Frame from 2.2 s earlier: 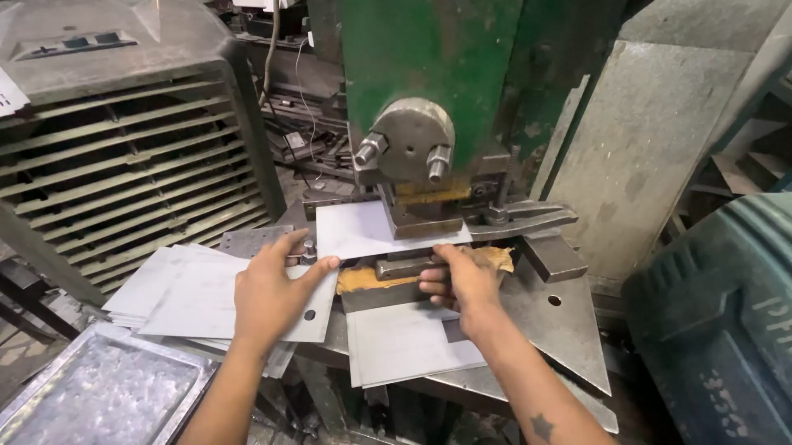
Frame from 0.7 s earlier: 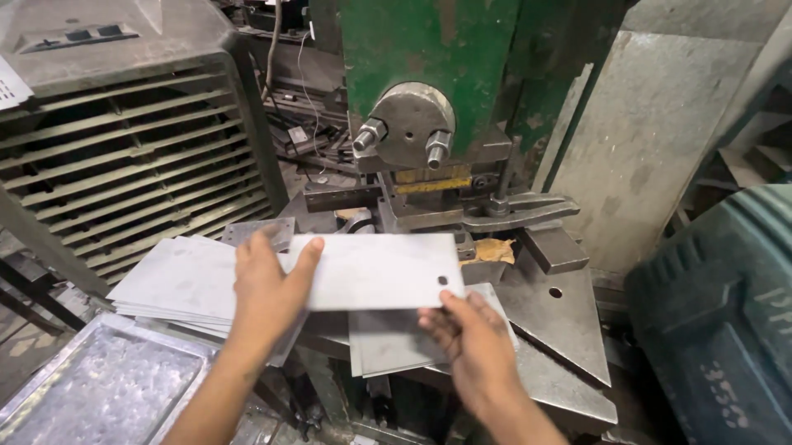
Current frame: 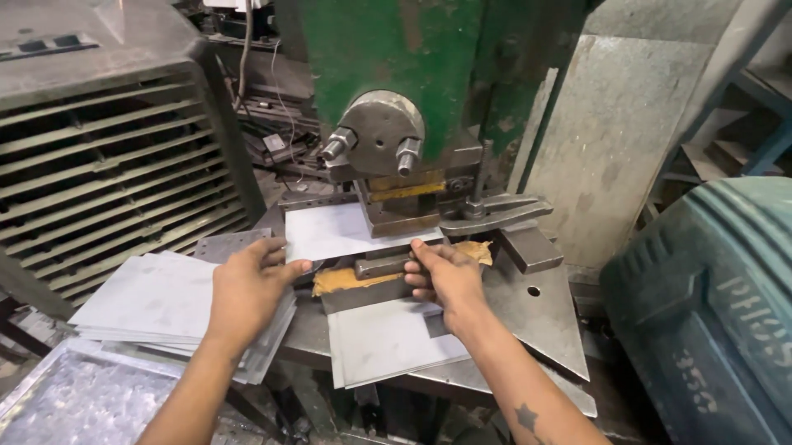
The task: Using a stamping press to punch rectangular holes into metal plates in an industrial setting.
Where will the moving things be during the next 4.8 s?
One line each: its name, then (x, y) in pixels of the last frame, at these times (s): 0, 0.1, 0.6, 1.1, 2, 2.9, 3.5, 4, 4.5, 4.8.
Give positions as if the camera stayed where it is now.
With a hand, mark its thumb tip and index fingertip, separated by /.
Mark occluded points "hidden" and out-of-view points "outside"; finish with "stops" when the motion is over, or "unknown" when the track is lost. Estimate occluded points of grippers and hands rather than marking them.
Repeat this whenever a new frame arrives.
gray metal plate: (356, 230) (357, 229) (368, 227) (365, 228) (368, 224) (418, 329) (401, 336) stops
gray metal plate: (167, 297) (167, 297) (167, 297) (167, 297) (167, 297) (167, 297) (207, 310) (350, 275) (358, 228) (357, 227)
left hand: (308, 266)/(280, 244) (313, 263)/(286, 245) (316, 266)/(279, 242) (315, 266)/(281, 246) (315, 262)/(281, 239) (288, 244)/(279, 260) (303, 284)/(260, 244) (305, 280)/(244, 262) (298, 259)/(287, 252) (306, 259)/(289, 253)
right hand: (417, 243)/(416, 256) (421, 241)/(420, 254) (425, 239)/(423, 255) (424, 242)/(423, 259) (426, 238)/(424, 260) (445, 343)/(440, 360) (357, 385)/(350, 385) (439, 292)/(431, 295) (422, 240)/(422, 250) (426, 239)/(424, 253)

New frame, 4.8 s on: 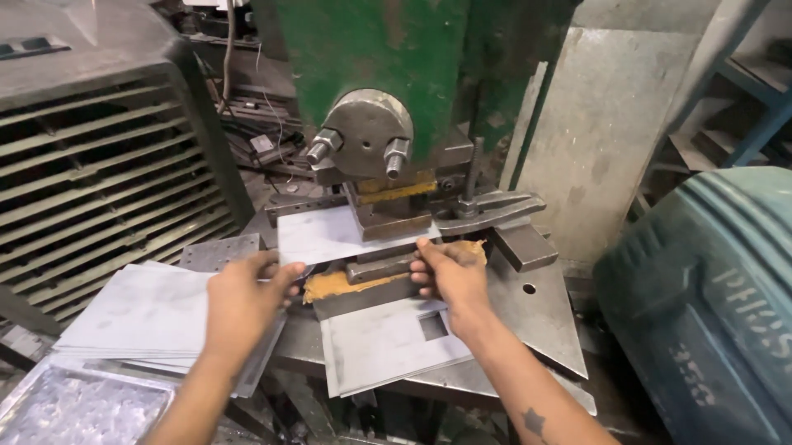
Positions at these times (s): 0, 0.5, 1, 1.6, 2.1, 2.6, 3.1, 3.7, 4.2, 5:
gray metal plate: (351, 232) (359, 231) (359, 229) (358, 228) (358, 227) (371, 264) (410, 330) (395, 339) stops
gray metal plate: (158, 314) (158, 314) (158, 314) (158, 314) (158, 314) (158, 314) (158, 314) (202, 315) (296, 321) (365, 253)
left hand: (301, 266)/(283, 261) (309, 269)/(266, 258) (309, 269)/(267, 258) (309, 270)/(268, 260) (305, 274)/(277, 256) (282, 258)/(291, 289) (282, 257)/(286, 276) (247, 281)/(206, 259) (284, 282)/(279, 285) (289, 289)/(298, 298)
right hand: (422, 241)/(420, 255) (430, 240)/(426, 258) (431, 241)/(428, 259) (430, 242)/(426, 260) (432, 242)/(428, 262) (408, 270)/(406, 277) (439, 348)/(431, 375) (372, 385)/(358, 392) (353, 335)/(347, 344) (416, 268)/(411, 273)

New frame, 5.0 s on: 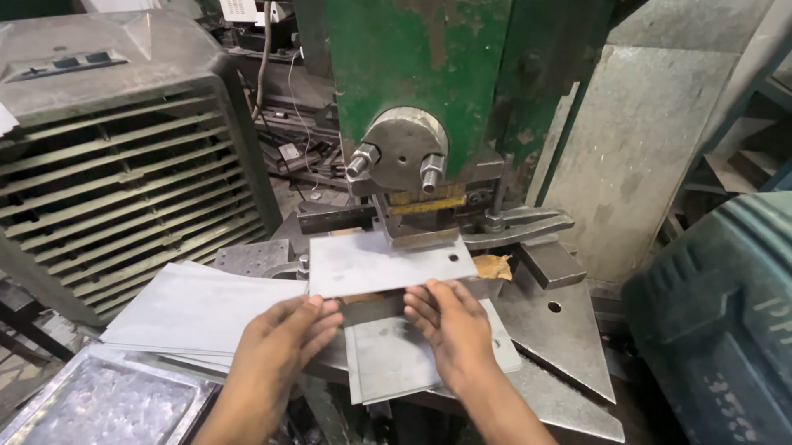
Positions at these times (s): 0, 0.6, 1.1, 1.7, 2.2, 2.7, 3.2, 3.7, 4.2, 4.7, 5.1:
gray metal plate: (390, 262) (386, 244) (388, 243) (389, 243) (385, 243) (390, 248) (436, 334) (438, 350) stops
gray metal plate: (198, 311) (198, 311) (198, 311) (198, 311) (198, 311) (198, 311) (198, 311) (198, 311) (329, 341) (385, 261) (386, 248)
left hand: (314, 294)/(321, 303) (332, 282)/(318, 266) (323, 274)/(298, 270) (328, 281)/(301, 272) (327, 281)/(302, 271) (323, 286)/(314, 271) (316, 271)/(305, 273) (231, 241)/(219, 231) (365, 319)/(322, 279) (333, 289)/(316, 274) (338, 278)/(302, 260)
right hand: (437, 279)/(432, 283) (432, 260)/(431, 273) (429, 260)/(429, 274) (429, 260)/(430, 275) (431, 258)/(431, 275) (442, 258)/(437, 266) (491, 358)/(480, 365) (452, 380)/(446, 404) (391, 366)/(389, 357) (444, 272)/(441, 279) (428, 261)/(431, 278)

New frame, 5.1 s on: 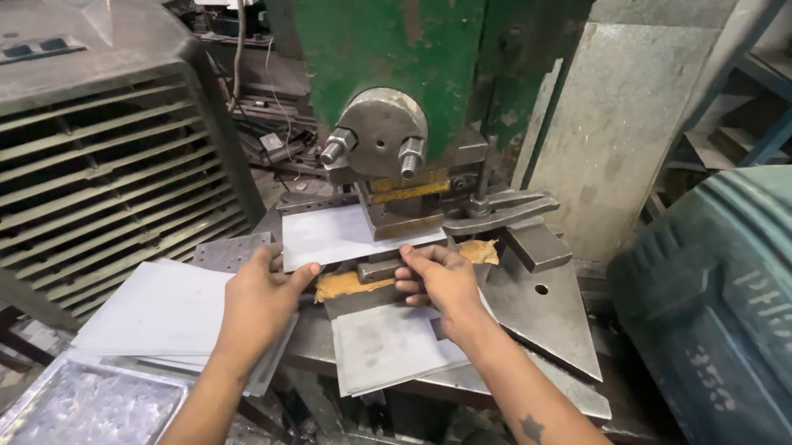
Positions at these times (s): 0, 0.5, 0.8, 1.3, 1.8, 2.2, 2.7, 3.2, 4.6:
gray metal plate: (359, 235) (362, 234) (367, 228) (365, 228) (364, 222) (368, 232) (418, 317) (407, 341) (407, 341)
gray metal plate: (171, 311) (171, 311) (171, 311) (171, 311) (171, 311) (171, 311) (171, 311) (195, 306) (366, 233)
left hand: (315, 268)/(278, 252) (319, 277)/(275, 251) (309, 269)/(279, 248) (311, 269)/(283, 256) (311, 263)/(281, 253) (291, 252)/(285, 260) (269, 241)/(290, 262) (221, 248)/(236, 259) (323, 268)/(293, 252)
right hand: (408, 247)/(411, 264) (412, 246)/(414, 261) (413, 246)/(414, 260) (413, 244)/(416, 262) (418, 240)/(413, 258) (421, 242)/(415, 255) (474, 337)/(461, 343) (405, 364)/(397, 375) (414, 247)/(413, 256)

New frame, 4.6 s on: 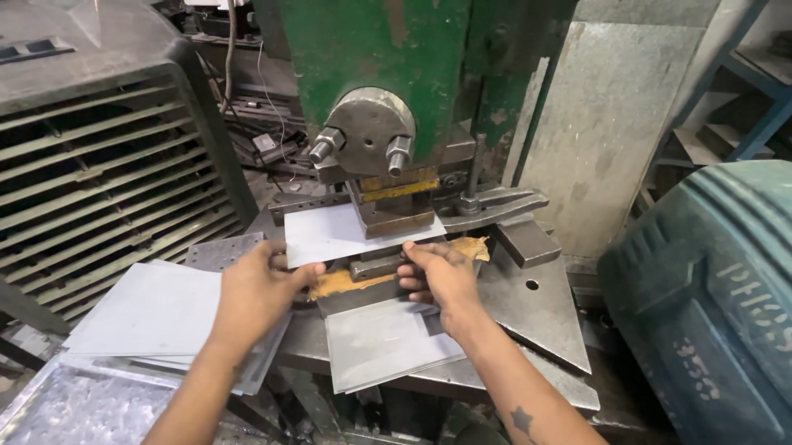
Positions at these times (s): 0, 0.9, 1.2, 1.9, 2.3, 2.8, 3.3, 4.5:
gray metal plate: (359, 231) (357, 228) (357, 227) (386, 263) (406, 326) (398, 331) stops
gray metal plate: (163, 311) (163, 311) (163, 311) (163, 311) (163, 311) (278, 327) (356, 236) (359, 227)
left hand: (318, 267)/(287, 252) (313, 266)/(285, 252) (313, 264)/(283, 245) (273, 235)/(288, 280) (231, 227)/(252, 243) (300, 251)/(318, 259) (292, 258)/(282, 260) (301, 268)/(278, 255)
right hand: (408, 245)/(408, 254) (407, 243)/(407, 256) (410, 240)/(406, 255) (435, 270)/(435, 276) (450, 330)/(445, 357) (357, 347)/(347, 338) (425, 249)/(420, 253) (415, 238)/(414, 253)

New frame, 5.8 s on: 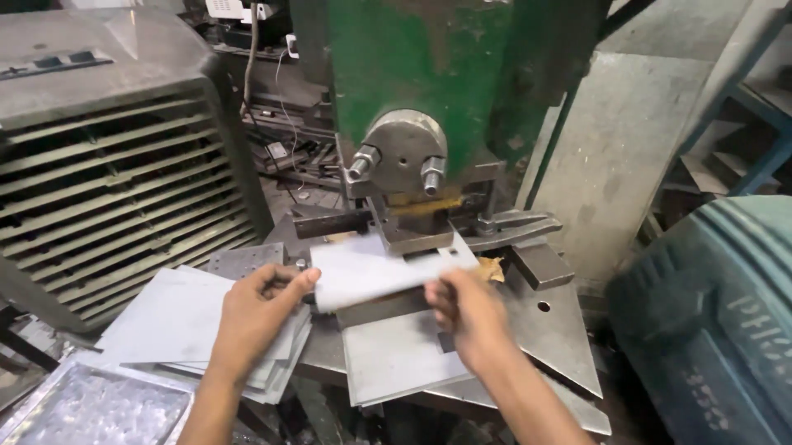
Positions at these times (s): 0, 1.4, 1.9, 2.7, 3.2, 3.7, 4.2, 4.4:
gray metal plate: (390, 267) (417, 351) (427, 353) stops
gray metal plate: (186, 319) (186, 319) (186, 319) (186, 319) (222, 335) (376, 301) (363, 262) (376, 255)
left hand: (317, 281)/(307, 282) (360, 400)/(345, 375) (385, 410)/(349, 369) (386, 410)/(351, 381) (301, 331)/(252, 300) (311, 326)/(285, 316) (316, 285)/(298, 275) (331, 293)/(316, 271)
right hand: (446, 274)/(441, 277) (470, 367)/(494, 333) (475, 386)/(496, 333) (481, 381)/(501, 339) (349, 417)/(347, 395) (434, 319)/(428, 324) (417, 285)/(418, 285) (429, 278)/(428, 280)

